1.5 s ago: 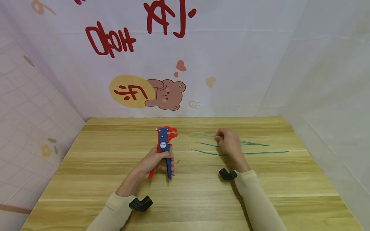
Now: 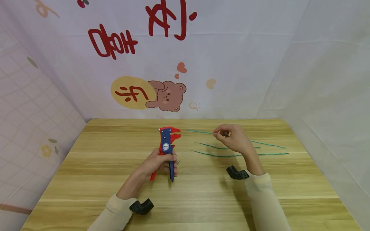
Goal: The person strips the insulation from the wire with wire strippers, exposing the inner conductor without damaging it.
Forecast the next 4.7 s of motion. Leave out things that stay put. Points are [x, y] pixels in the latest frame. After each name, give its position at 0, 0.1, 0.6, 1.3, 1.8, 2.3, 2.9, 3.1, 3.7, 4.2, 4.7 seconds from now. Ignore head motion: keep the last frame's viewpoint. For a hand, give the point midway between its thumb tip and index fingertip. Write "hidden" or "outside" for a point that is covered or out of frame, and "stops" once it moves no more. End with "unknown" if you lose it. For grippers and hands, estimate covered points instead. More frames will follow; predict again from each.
left hand: [176, 158] [176, 158] [178, 159] [178, 161] [179, 163] [180, 163] stops

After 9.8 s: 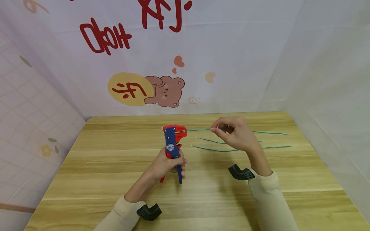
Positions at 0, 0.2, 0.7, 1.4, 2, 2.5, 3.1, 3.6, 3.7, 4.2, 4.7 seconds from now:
right hand: [213, 132] [212, 132] [215, 133] [217, 133] [217, 133] [218, 134] [220, 134] stops

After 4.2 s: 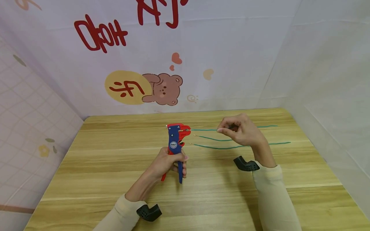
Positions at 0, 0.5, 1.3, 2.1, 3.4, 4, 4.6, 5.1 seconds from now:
red and blue wire stripper: [173, 147] [174, 147] [174, 147] [176, 149] [177, 147] [178, 147] [178, 147] [143, 136]
green insulated wire: [232, 129] [233, 129] [232, 128] [233, 130] [234, 129] [234, 129] [235, 129] [264, 124]
left hand: [186, 158] [186, 158] [186, 159] [187, 162] [190, 157] [191, 156] [192, 157] [157, 142]
right hand: [220, 133] [221, 133] [221, 132] [223, 133] [225, 132] [224, 133] [226, 132] [252, 124]

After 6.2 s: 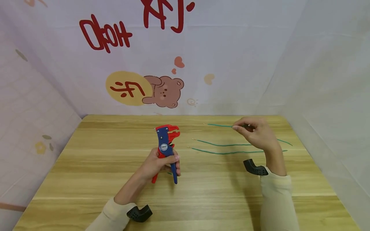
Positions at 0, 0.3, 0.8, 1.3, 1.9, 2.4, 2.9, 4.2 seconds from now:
red and blue wire stripper: [164, 149] [163, 149] [154, 146] [144, 144] [146, 148] [148, 151] [150, 154] [152, 153]
green insulated wire: [249, 130] [244, 128] [240, 129] [238, 133] [238, 135] [238, 139] stops
left hand: [178, 158] [176, 158] [165, 154] [155, 152] [153, 157] [152, 160] [151, 164] [148, 151]
right hand: [235, 129] [231, 128] [230, 128] [227, 133] [223, 134] stops

